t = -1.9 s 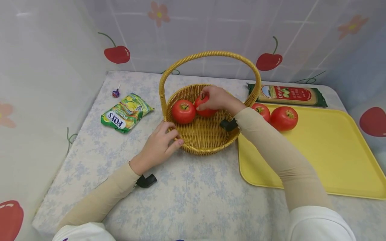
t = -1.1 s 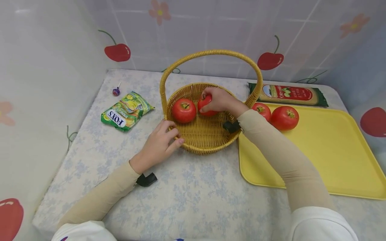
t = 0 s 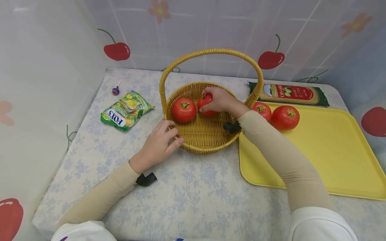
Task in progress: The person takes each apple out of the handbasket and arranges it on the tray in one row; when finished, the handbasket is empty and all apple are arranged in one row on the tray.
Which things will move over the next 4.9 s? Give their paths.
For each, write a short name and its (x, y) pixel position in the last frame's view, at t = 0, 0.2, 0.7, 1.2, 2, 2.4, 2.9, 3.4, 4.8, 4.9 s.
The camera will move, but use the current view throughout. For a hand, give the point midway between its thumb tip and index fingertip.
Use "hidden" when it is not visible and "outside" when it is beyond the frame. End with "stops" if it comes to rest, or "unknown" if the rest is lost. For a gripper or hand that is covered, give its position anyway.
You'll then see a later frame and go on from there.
red apple: (208, 105) (208, 105) (208, 105) (210, 105) (224, 115) (242, 125) (278, 125) (314, 119) (323, 119) (322, 120)
right hand: (204, 105) (204, 105) (204, 105) (205, 105) (221, 119) (237, 130) (273, 128) (311, 117) (322, 113) (321, 113)

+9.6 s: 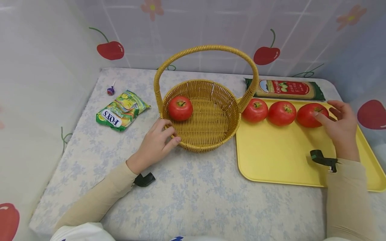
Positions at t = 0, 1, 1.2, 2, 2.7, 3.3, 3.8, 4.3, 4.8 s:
right hand: (323, 105) (267, 103) (243, 107) (186, 102) (182, 109) (183, 110) (182, 110) (180, 111) (180, 112)

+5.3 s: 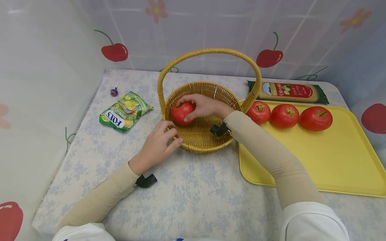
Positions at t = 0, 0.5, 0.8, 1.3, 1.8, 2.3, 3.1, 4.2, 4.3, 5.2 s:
red apple: (183, 113) (183, 113) (183, 113) (197, 115) (220, 120) (246, 125) (323, 113) (354, 113) (353, 114) (346, 119)
right hand: (182, 114) (181, 113) (182, 114) (196, 118) (220, 125) (247, 132) (326, 109) (357, 108) (357, 108) (346, 116)

